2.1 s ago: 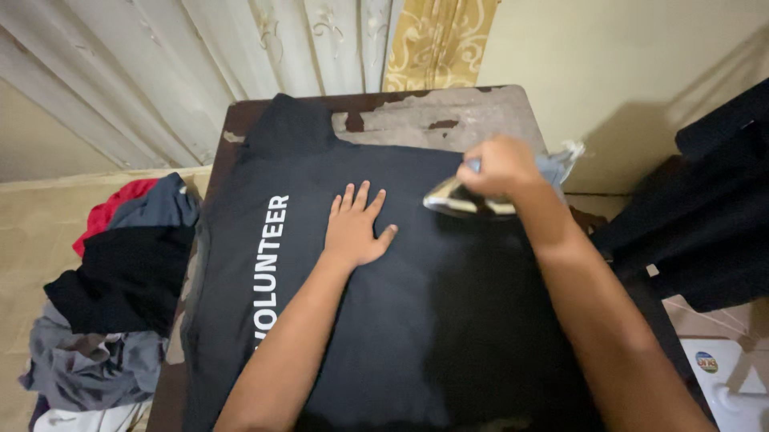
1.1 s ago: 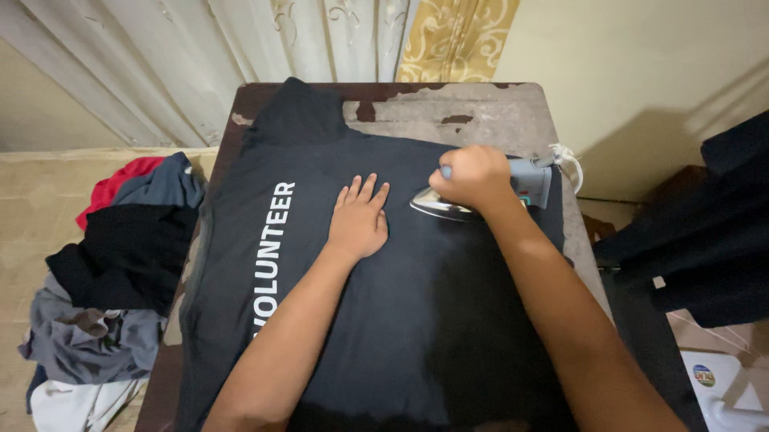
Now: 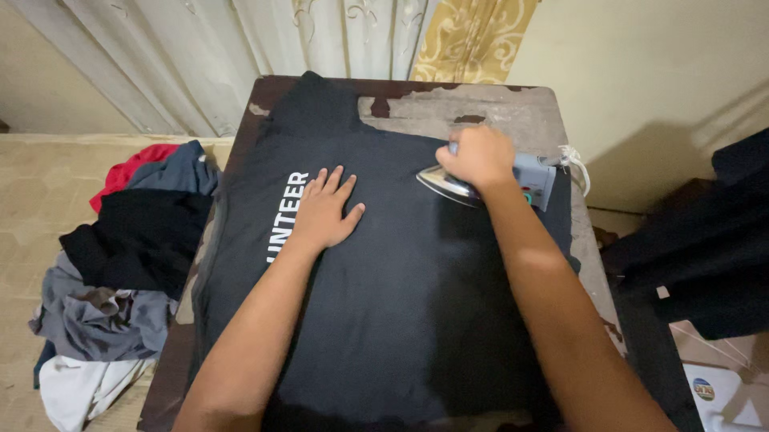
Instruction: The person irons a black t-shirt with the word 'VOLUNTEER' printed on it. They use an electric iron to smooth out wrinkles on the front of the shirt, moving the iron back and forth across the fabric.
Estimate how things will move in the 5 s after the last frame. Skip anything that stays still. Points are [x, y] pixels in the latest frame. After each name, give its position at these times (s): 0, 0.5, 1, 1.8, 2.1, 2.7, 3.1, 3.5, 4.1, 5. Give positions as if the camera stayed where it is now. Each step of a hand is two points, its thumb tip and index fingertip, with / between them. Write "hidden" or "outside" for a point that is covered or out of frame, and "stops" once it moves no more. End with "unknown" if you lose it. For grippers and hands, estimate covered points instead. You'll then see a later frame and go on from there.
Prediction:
blue-grey electric iron: [490, 182] [489, 179] [489, 188] [483, 187] [481, 204] [465, 204] [460, 202] [458, 198] [454, 201] [455, 192]
left hand: [361, 206]/[352, 175] [361, 207]/[352, 175] [360, 207]/[351, 175] [360, 207]/[353, 174] [360, 206]/[353, 175] [359, 207]/[352, 175] [359, 207]/[352, 176] [356, 205]/[352, 175] [355, 204]/[353, 174] [334, 195]/[329, 167]
right hand: [446, 153]/[455, 148] [447, 148]/[454, 144] [443, 175]/[456, 169] [436, 170]/[451, 164] [448, 202]/[462, 196] [422, 203]/[426, 192] [410, 202]/[420, 188] [404, 194]/[419, 181] [407, 201]/[421, 186] [406, 178]/[417, 166]

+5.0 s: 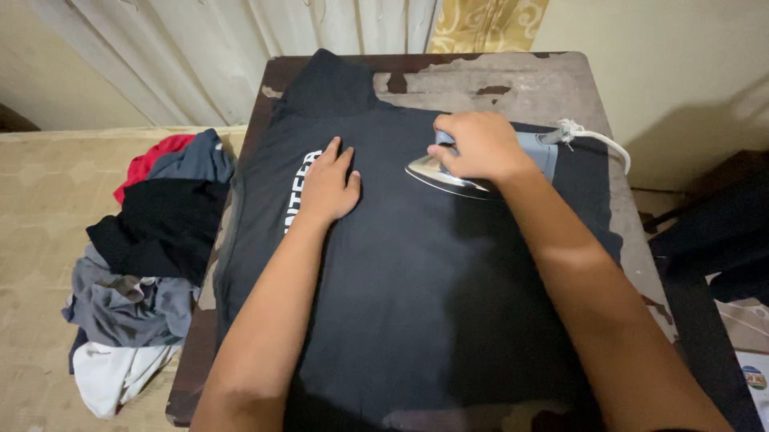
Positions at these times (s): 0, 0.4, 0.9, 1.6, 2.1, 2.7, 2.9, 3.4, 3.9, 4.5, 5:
blue-grey electric iron: [483, 168] [483, 171] [478, 172] [475, 181] [465, 162] [408, 158] [409, 156] [404, 151] [393, 154] [386, 163] [373, 176]
left hand: [355, 175]/[350, 147] [358, 176]/[352, 149] [358, 174]/[351, 146] [358, 173]/[354, 147] [345, 190]/[338, 160] [320, 195]/[306, 162] [319, 196]/[298, 164] [304, 190]/[298, 164] [297, 190]/[297, 167] [290, 190]/[294, 170] [289, 187]/[292, 168]
right hand: [430, 154]/[442, 141] [428, 160]/[440, 148] [427, 166]/[439, 154] [429, 183]/[438, 169] [423, 145]/[430, 134] [353, 151]/[363, 133] [353, 144]/[366, 126] [345, 138]/[360, 121] [336, 146]/[347, 128] [345, 165]/[350, 154] [335, 182]/[334, 172]

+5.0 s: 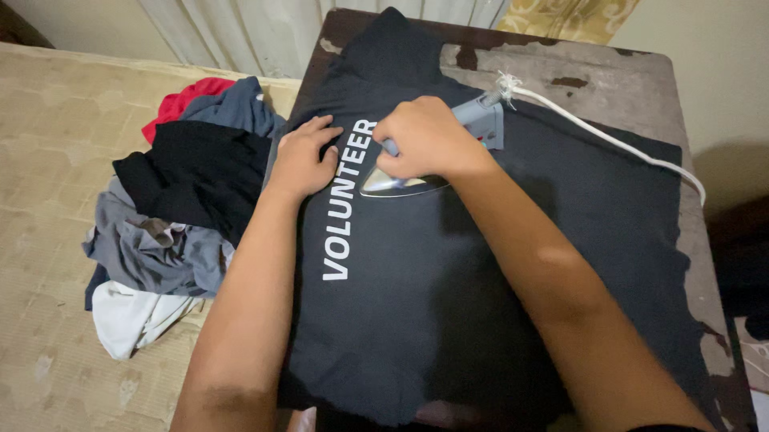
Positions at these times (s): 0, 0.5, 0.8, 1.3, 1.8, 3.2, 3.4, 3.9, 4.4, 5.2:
blue-grey electric iron: [430, 155] [426, 163] [425, 163] [426, 160] [436, 145] [449, 123] [447, 139] [444, 140] [444, 146] [449, 161]
right hand: [389, 155]/[388, 143] [382, 167]/[381, 158] [381, 166]/[384, 158] [381, 164]/[382, 156] [391, 144]/[393, 133] [400, 107]/[405, 99] [403, 134]/[406, 124] [397, 138]/[404, 128] [394, 145]/[400, 136] [404, 167]/[412, 155]

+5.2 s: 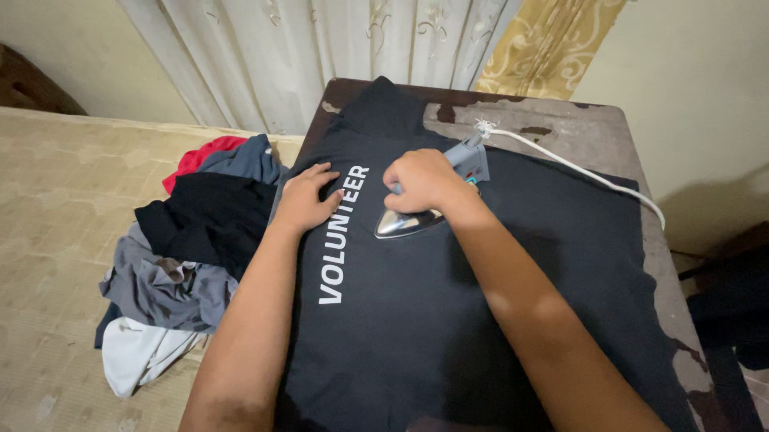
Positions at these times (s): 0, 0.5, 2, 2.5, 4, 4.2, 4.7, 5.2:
blue-grey electric iron: [430, 194] [435, 201] [417, 218] [413, 218] [414, 209] [407, 213] [361, 236] [350, 226]
left hand: [340, 195]/[336, 174] [341, 194]/[335, 174] [340, 193]/[336, 173] [341, 193]/[336, 173] [299, 245]/[285, 207] [283, 228]/[273, 214] [288, 257]/[269, 223] [285, 265]/[283, 223]
right hand: [392, 200]/[399, 190] [399, 210]/[409, 201] [378, 227]/[383, 219] [373, 227]/[380, 220] [370, 206]/[401, 187] [370, 203]/[391, 188] [330, 217]/[341, 203] [332, 206]/[323, 188]

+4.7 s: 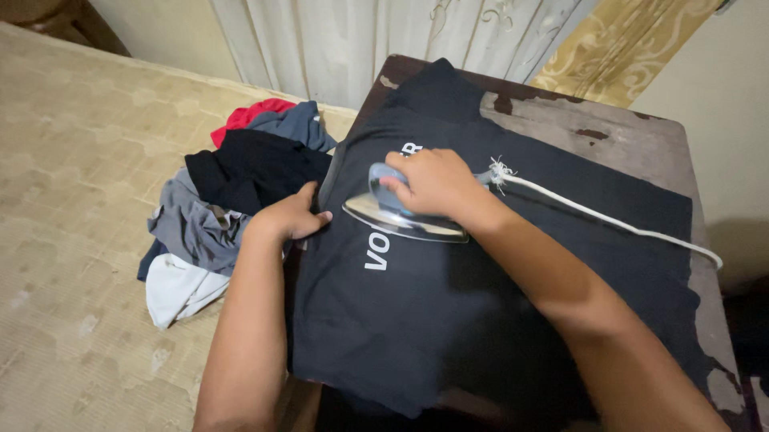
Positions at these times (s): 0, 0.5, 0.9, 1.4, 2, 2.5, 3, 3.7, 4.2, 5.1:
blue-grey electric iron: [412, 206] [402, 195] [399, 186] [392, 189] [389, 176] [393, 171] [394, 169] [393, 178] [392, 173] [387, 183]
left hand: [330, 218]/[315, 183] [328, 226]/[329, 184] [327, 228]/[326, 185] [337, 236]/[308, 200] [331, 238]/[324, 182] [331, 238]/[330, 192] [329, 237]/[330, 191] [329, 235]/[329, 188] [326, 230]/[316, 188] [325, 231]/[318, 187]
right hand: [385, 183]/[396, 171] [388, 172]/[380, 153] [382, 159]/[368, 139] [374, 165]/[353, 144] [373, 149]/[356, 127] [381, 142]/[365, 122] [380, 140]/[364, 122] [377, 148]/[357, 126] [375, 146]/[358, 123] [370, 155]/[350, 133]

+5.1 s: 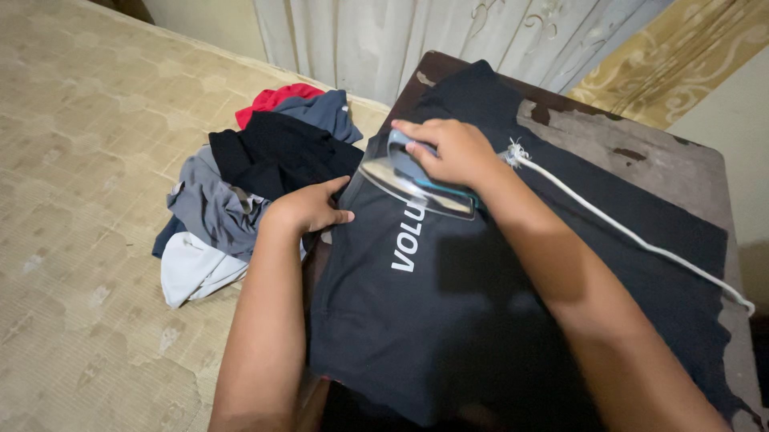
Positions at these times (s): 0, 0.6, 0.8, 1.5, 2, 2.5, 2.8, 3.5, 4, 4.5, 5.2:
blue-grey electric iron: [424, 179] [420, 180] [423, 173] [450, 150] [503, 182] [514, 191] [518, 179] [503, 204] [496, 214] [492, 224] [491, 228]
left hand: [352, 220]/[347, 175] [349, 223]/[340, 177] [350, 223]/[341, 178] [345, 220]/[345, 176] [407, 276]/[367, 183] [395, 247]/[361, 186] [417, 161]/[423, 137] [414, 159]/[419, 135] [427, 173]/[417, 134] stops
right hand: [410, 149]/[392, 124] [407, 149]/[391, 126] [408, 142]/[391, 118] [439, 116]/[427, 91] [495, 145]/[484, 120] [501, 163]/[489, 139] [507, 148]/[497, 123] [492, 187]/[473, 166] [485, 199]/[463, 178] [482, 210]/[458, 191] [480, 224]/[451, 204]

